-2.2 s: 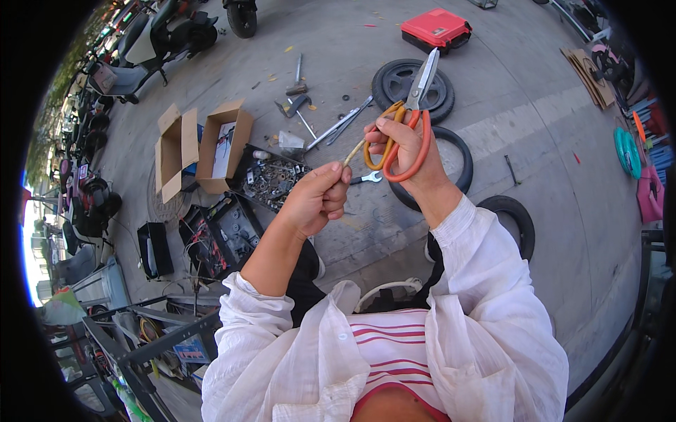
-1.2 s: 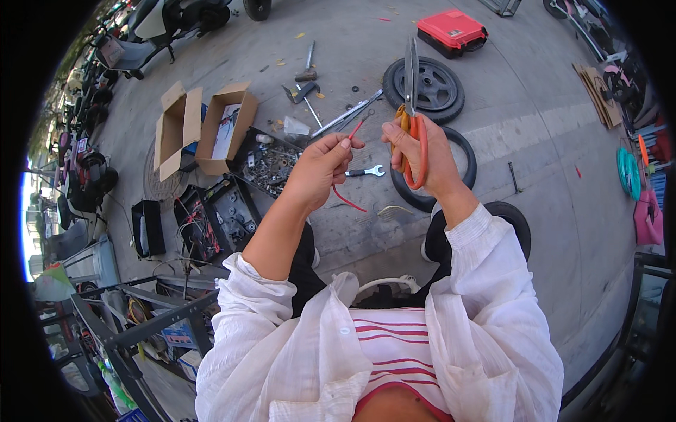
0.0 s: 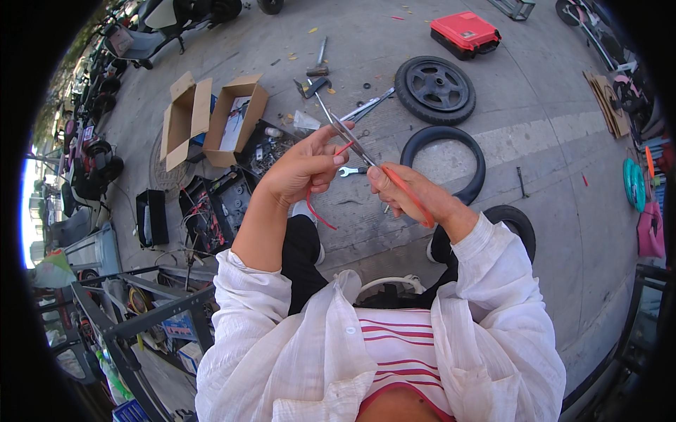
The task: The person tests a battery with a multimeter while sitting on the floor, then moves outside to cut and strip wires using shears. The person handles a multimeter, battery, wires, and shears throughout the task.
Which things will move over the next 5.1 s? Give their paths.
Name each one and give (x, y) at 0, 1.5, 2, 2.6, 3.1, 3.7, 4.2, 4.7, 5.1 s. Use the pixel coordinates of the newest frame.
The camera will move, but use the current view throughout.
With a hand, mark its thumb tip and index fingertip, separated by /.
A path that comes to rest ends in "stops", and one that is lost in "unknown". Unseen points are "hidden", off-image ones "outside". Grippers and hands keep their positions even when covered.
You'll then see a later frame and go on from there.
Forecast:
shears with orange and yellow handles: (376, 169) (358, 184) (366, 163) (381, 153) (363, 160) (384, 139) (378, 152) (378, 186) (222, 235)
red wire: (309, 194) (317, 200) (316, 171) (307, 175) (308, 204) (347, 130) (294, 134) (184, 350) outside
left hand: (344, 156)/(352, 129) (321, 142)/(325, 126) (208, 99)/(203, 107) (304, 132)/(318, 136) (323, 154)/(336, 163) (343, 145)/(346, 153) (300, 149)/(303, 153) (189, 352)/(209, 341) outside
right hand: (370, 167)/(382, 193) (343, 208)/(353, 211) (349, 186)/(359, 187) (356, 172)/(375, 159) (347, 186)/(376, 157) (379, 137)/(381, 162) (377, 157)/(383, 168) (369, 195)/(388, 192) (241, 264)/(226, 225)

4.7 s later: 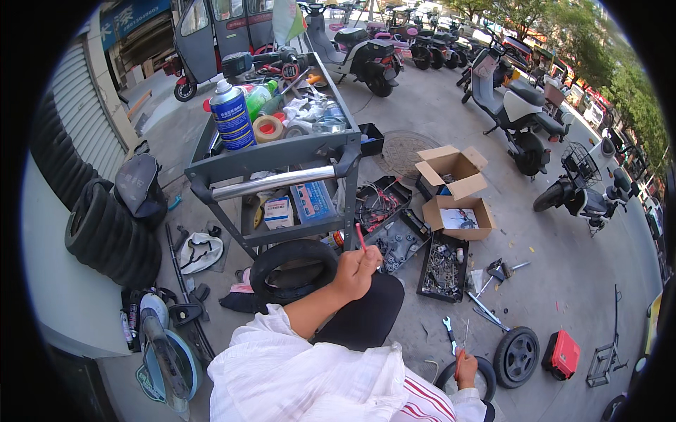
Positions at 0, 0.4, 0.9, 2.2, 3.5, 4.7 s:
shears with orange and yellow handles: (464, 351) (487, 286) (446, 256) (318, 119) (397, 326) (383, 318)
red wire: (361, 238) (174, 151) (195, 125) (171, 148) (379, 302) (369, 300)
left hand: (373, 250)/(375, 266) (184, 155)/(196, 156) (204, 132)/(206, 147) (183, 152)/(198, 169) (379, 307)/(377, 301) (368, 305)/(369, 300)
right hand: (458, 348)/(459, 359) (471, 300)/(489, 286) (440, 271)/(462, 252) (325, 125)/(340, 118) (381, 338)/(400, 320) (371, 328)/(388, 317)

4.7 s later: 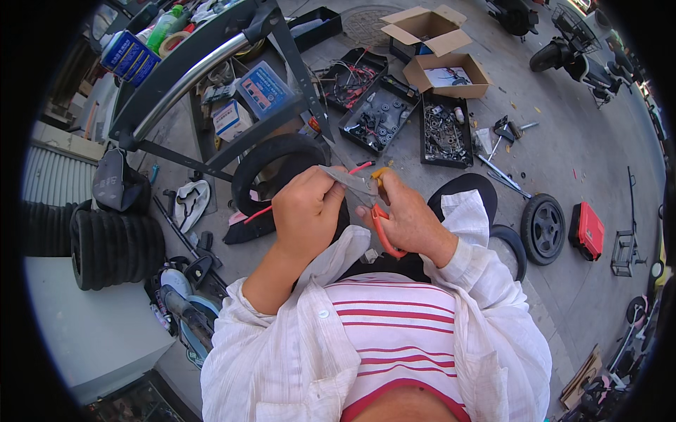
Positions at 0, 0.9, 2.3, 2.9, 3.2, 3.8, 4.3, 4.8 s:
shears with orange and yellow handles: (374, 196) (376, 192) (373, 200) (377, 189) (410, 154) (464, 145) (384, 194) (376, 189)
red wire: (343, 176) (347, 177) (341, 184) (336, 175) (367, 173) (357, 196) (337, 225) (347, 220)
left hand: (344, 182)/(343, 175) (343, 187)/(349, 187) (368, 191)/(337, 200) (356, 173)/(340, 186) (360, 181)/(362, 186) (353, 189)/(360, 196) (344, 172)/(348, 170) (352, 172)/(351, 173)
right hand: (361, 212)/(380, 193) (358, 217)/(380, 190) (359, 215)/(370, 201) (368, 201)/(368, 201) (383, 171)/(375, 176) (434, 137)/(432, 145) (382, 193)/(387, 196) (365, 163)/(365, 165)

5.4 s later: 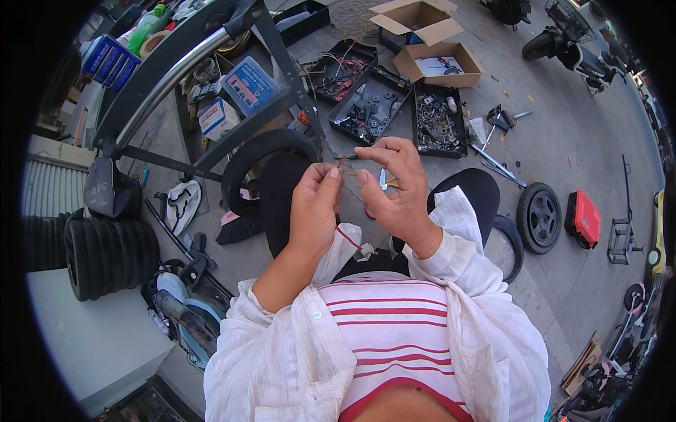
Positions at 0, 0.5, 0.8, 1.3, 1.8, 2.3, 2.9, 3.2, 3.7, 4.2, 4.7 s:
red wire: (341, 231) (341, 232) (341, 174) (346, 175) (342, 234) (343, 232) (342, 239) (338, 245) (309, 254) (305, 212) (350, 173)
left hand: (336, 169)/(339, 172) (330, 170)/(335, 172) (340, 174)/(338, 175) (346, 178)/(346, 176) (339, 174)/(341, 174) (338, 174)/(340, 175) (344, 178)/(346, 178) (351, 187)/(353, 187) (344, 203)/(346, 206) (306, 169)/(317, 166) (363, 171)/(374, 170)
right hand: (364, 176)/(364, 155) (357, 184)/(350, 161) (357, 179)/(361, 171) (361, 175)/(364, 168) (372, 163)/(376, 153) (356, 174)/(357, 159) (355, 185)/(353, 178) (359, 183)/(357, 177) (386, 182)/(384, 179) (438, 132)/(439, 131) (375, 170)/(376, 165)

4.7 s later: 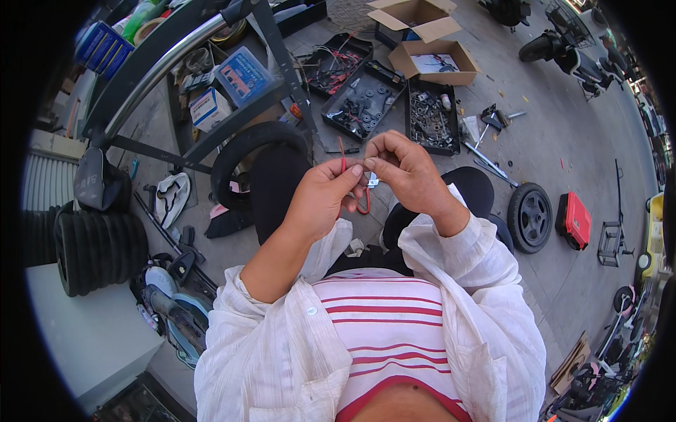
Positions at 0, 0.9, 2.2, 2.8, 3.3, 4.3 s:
red wire: (343, 167) (330, 181) (312, 172) (312, 177) (316, 182) (327, 187)
left hand: (357, 165)/(367, 165) (350, 181)/(359, 180) (338, 160)/(349, 161) (345, 167)/(354, 165) (351, 180)/(354, 178) (351, 182)/(361, 175)
right hand: (369, 165)/(371, 159) (358, 178)/(353, 154) (376, 172)/(378, 165) (363, 172)/(366, 163) (368, 180)/(363, 171) (350, 187)/(339, 155)

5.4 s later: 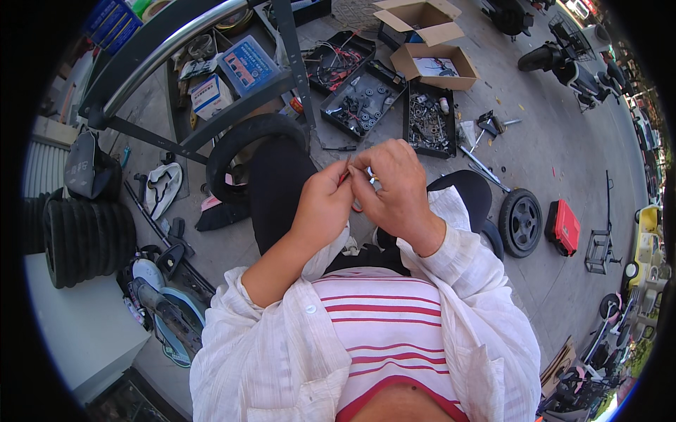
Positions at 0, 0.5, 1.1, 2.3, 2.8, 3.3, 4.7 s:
red wire: (343, 177) (305, 189) (324, 177) (327, 184) (341, 178) (309, 176) (328, 180)
left hand: (358, 176)/(366, 172) (324, 161)/(331, 164) (345, 157)/(351, 160) (348, 174)/(358, 171) (358, 178)/(364, 174) (328, 167)/(336, 173) (349, 168)/(357, 166)
right hand: (360, 171)/(362, 167) (480, 95)/(483, 93) (366, 161)/(368, 155) (352, 175)/(341, 154) (356, 164)/(358, 158) (480, 79)/(484, 78) (352, 172)/(342, 149)

